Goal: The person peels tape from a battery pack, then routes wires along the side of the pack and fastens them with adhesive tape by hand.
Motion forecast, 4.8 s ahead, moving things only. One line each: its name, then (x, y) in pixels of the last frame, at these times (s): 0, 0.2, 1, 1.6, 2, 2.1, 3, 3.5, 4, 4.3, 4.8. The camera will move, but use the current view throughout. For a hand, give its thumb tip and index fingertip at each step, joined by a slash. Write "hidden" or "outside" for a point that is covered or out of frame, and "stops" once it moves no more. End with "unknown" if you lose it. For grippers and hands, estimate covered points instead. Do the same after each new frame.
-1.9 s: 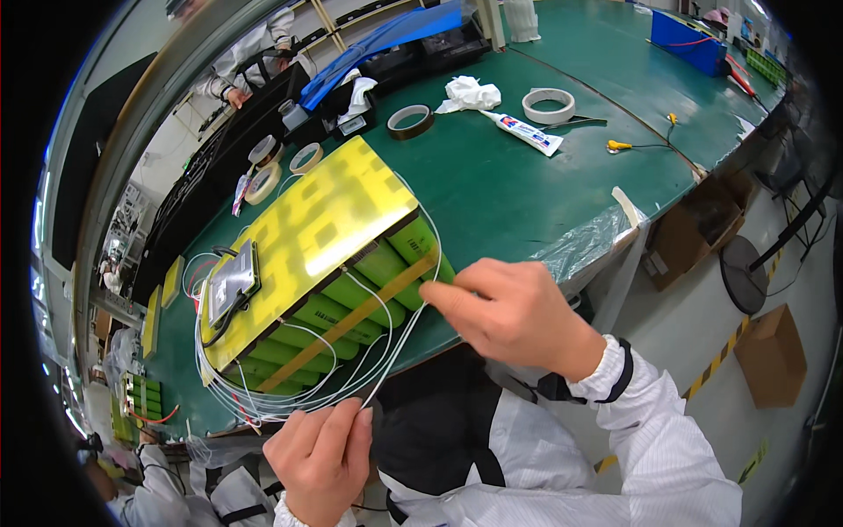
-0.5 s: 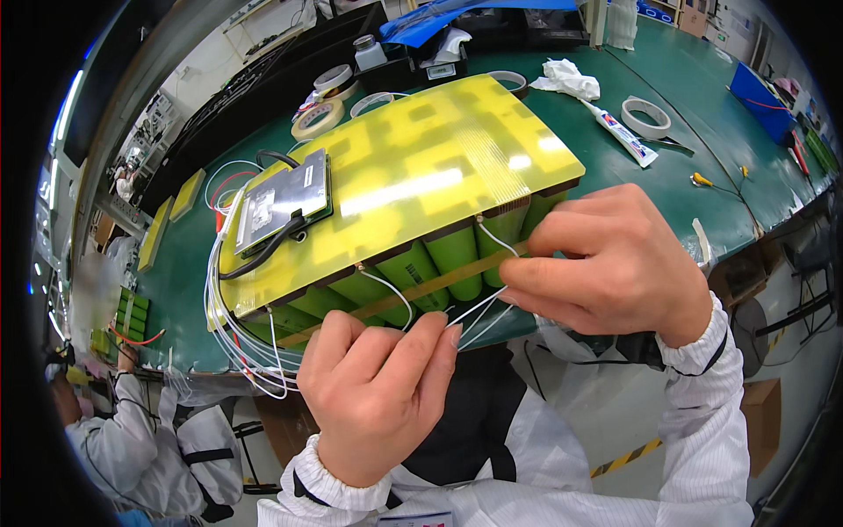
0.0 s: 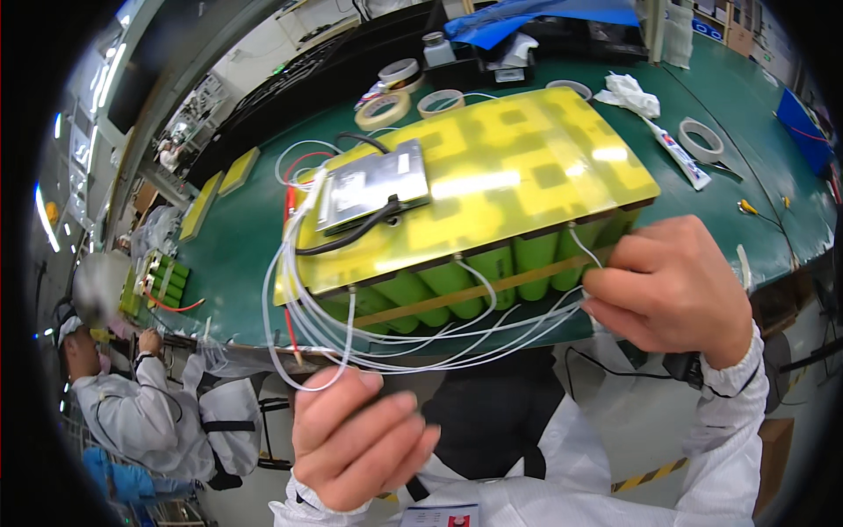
bundle of white wires: (353, 350) (369, 363) (379, 357) (379, 356) (361, 360) (355, 363) (364, 355) (348, 358) (344, 356) (342, 355) (365, 338)
left hand: (423, 424)/(413, 420) (397, 423)/(388, 422) (341, 377)/(317, 358) (297, 383)/(273, 366) (360, 375)/(343, 361) (347, 371)/(335, 362) (317, 323)/(337, 320) (330, 342)/(357, 337) (304, 351)/(330, 362) (315, 348)/(325, 346) (388, 360)/(374, 338)
right hand: (602, 303)/(609, 292) (603, 330)/(618, 324) (595, 342)/(599, 331) (529, 316)/(511, 313) (506, 309)/(509, 302) (505, 313)/(507, 302) (466, 377)/(452, 376) (395, 357)/(358, 356) (479, 314)/(466, 301) (432, 308)/(401, 286) (509, 351)/(508, 347)

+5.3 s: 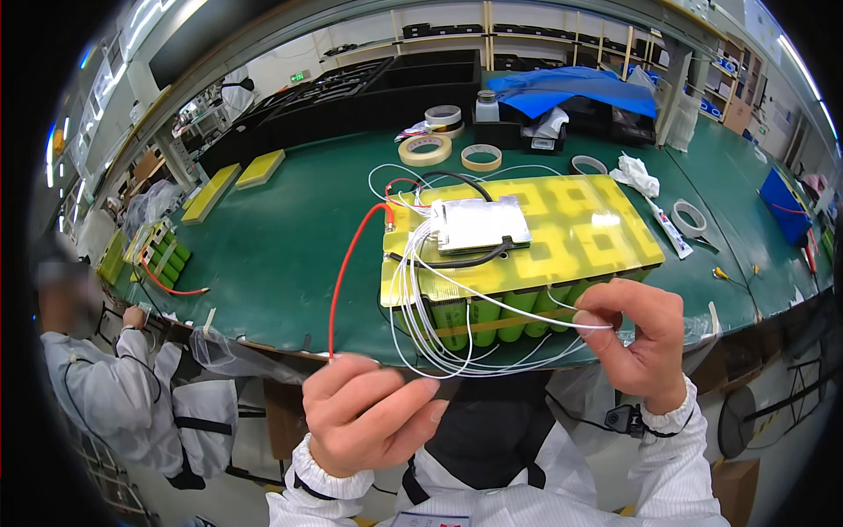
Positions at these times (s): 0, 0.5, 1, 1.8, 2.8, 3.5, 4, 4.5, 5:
bundle of white wires: (437, 356) (435, 348) (439, 346) (421, 339) (413, 345) (412, 338) (412, 352) stops
left hand: (437, 403)/(431, 385) (442, 380)/(445, 371) (408, 365)/(392, 364) (432, 337)/(417, 340) (430, 340)/(414, 335) (438, 334)/(402, 328) (425, 347)/(412, 340) (432, 352)/(419, 349) (433, 351)/(422, 344)
right hand: (579, 327)/(583, 316) (540, 390)/(541, 370) (517, 360)/(525, 356) (491, 338)/(502, 316) (489, 335)/(500, 325) (488, 338)/(509, 338) (502, 379)/(485, 351) (481, 374)/(471, 347) (499, 386)/(485, 355)

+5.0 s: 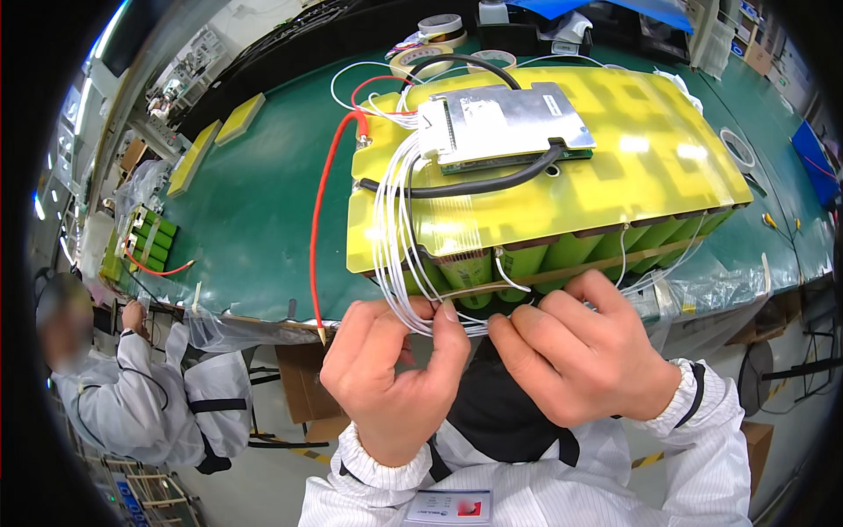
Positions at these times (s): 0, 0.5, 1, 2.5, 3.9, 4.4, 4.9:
bundle of white wires: (415, 319) (405, 324) (406, 337) (400, 326) (387, 321) (387, 316) (380, 314)
left hand: (441, 313)/(425, 307) (431, 309)/(417, 312) (440, 332)/(424, 306) (422, 313)/(418, 298) (407, 309)/(400, 284) (409, 307)/(395, 279) (410, 302)/(397, 291)
right hand: (530, 357)/(511, 319) (548, 313)/(571, 306) (556, 315)/(577, 308) (592, 308)/(590, 287) (608, 273)/(622, 267) (610, 270)/(622, 262) (587, 271)/(624, 265)

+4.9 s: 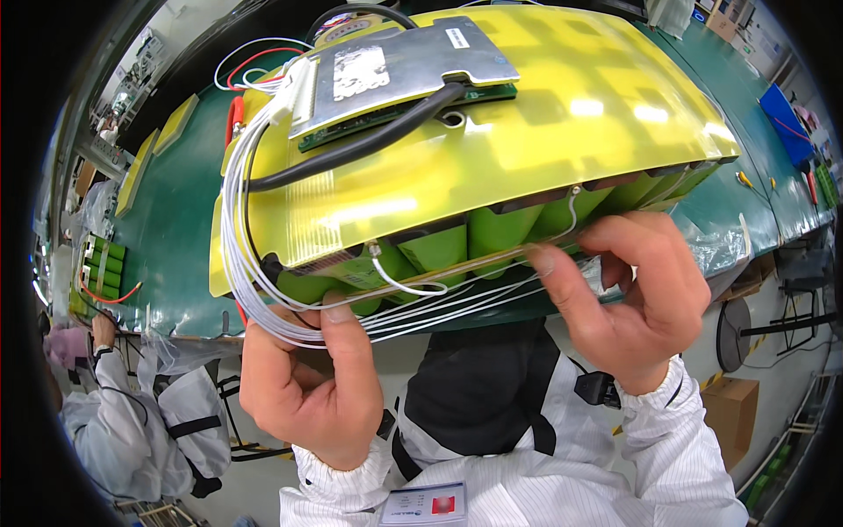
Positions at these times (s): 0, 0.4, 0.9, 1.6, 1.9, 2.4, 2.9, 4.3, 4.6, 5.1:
bundle of white wires: (287, 329) (288, 323) (304, 327) (323, 318) (324, 313) (303, 327) (304, 336) (305, 325) (324, 333) (329, 328)
left hand: (329, 306)/(312, 295) (323, 299)/(314, 294) (340, 301)/(327, 301) (382, 294)/(338, 312) (377, 292)/(340, 318) (338, 316)/(318, 333) (335, 330)/(318, 328) (332, 321)/(328, 319) (374, 325)/(353, 325) (372, 318)/(348, 311)
right hand: (541, 248)/(588, 239) (467, 280)/(536, 296) (461, 301)/(534, 325) (459, 275)/(521, 301) (459, 289)/(516, 304) (633, 253)/(637, 236) (639, 237)/(627, 212) (622, 263)/(644, 258) (626, 246)/(637, 242) (609, 288)/(628, 274)

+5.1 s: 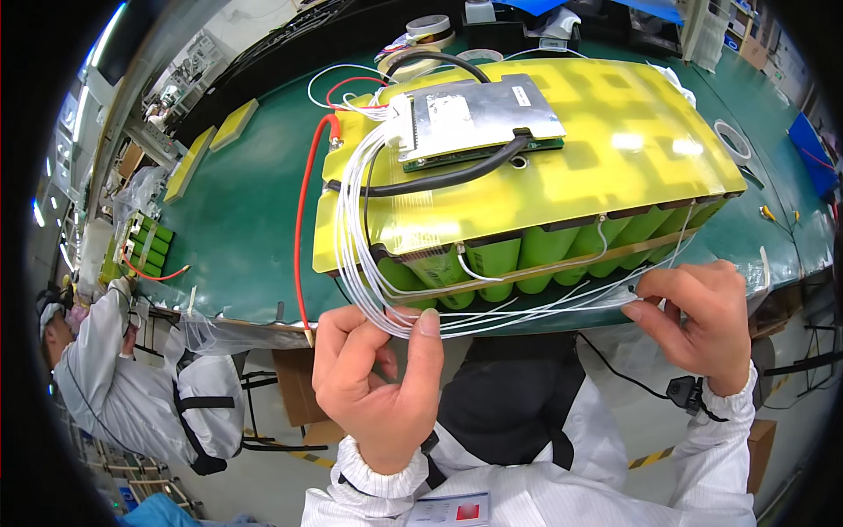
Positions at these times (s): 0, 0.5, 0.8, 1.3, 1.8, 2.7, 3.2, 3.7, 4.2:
bundle of white wires: (389, 321) (381, 315) (378, 316) (378, 313) (362, 314) (366, 301) (352, 297) (373, 297) (369, 295)
left hand: (427, 317)/(407, 309) (423, 306)/(402, 303) (419, 305)/(401, 309) (420, 303)/(401, 300) (409, 307)/(394, 300) (370, 309)/(353, 300) (364, 307)/(346, 296) (363, 303)/(357, 305) (362, 301)/(355, 300)
right hand: (628, 309)/(645, 295) (627, 306)/(642, 300) (628, 277)/(645, 272) (630, 265)/(642, 253) (624, 261)/(639, 254) (621, 263)/(635, 258) (615, 260)/(645, 253) (610, 257)/(681, 265) (634, 249)/(689, 260)

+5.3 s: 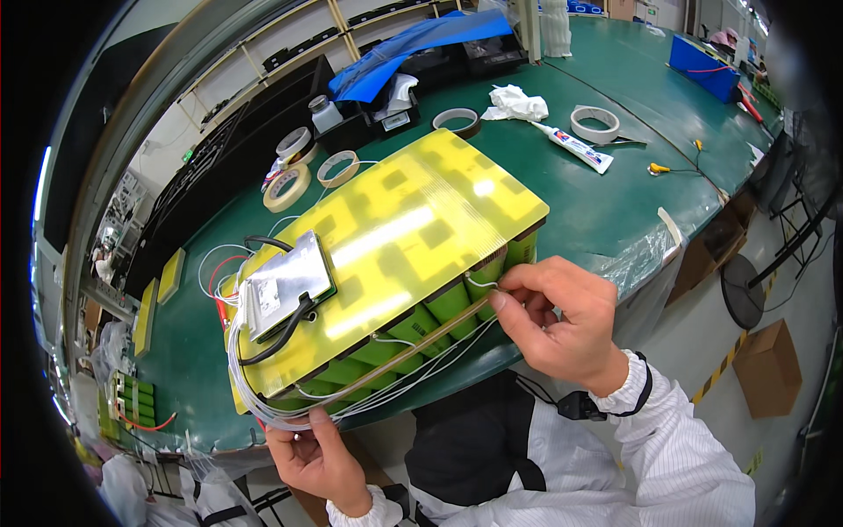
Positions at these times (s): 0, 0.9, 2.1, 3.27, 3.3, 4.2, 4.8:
bundle of white wires: (277, 416) (281, 416) (321, 407) (323, 411) (322, 412) (334, 420) (335, 424)
left hand: (308, 409)/(305, 425) (316, 406)/(306, 414) (348, 400)/(329, 413) (348, 403)/(328, 414) (347, 404)/(328, 414) (350, 432)/(326, 426) (357, 437)/(344, 432)
right hand: (498, 294)/(503, 285) (498, 295)/(525, 294) (384, 385)/(414, 388) (369, 385)/(398, 389) (368, 385)/(397, 390) (399, 420)/(386, 402) (414, 405)/(401, 388)

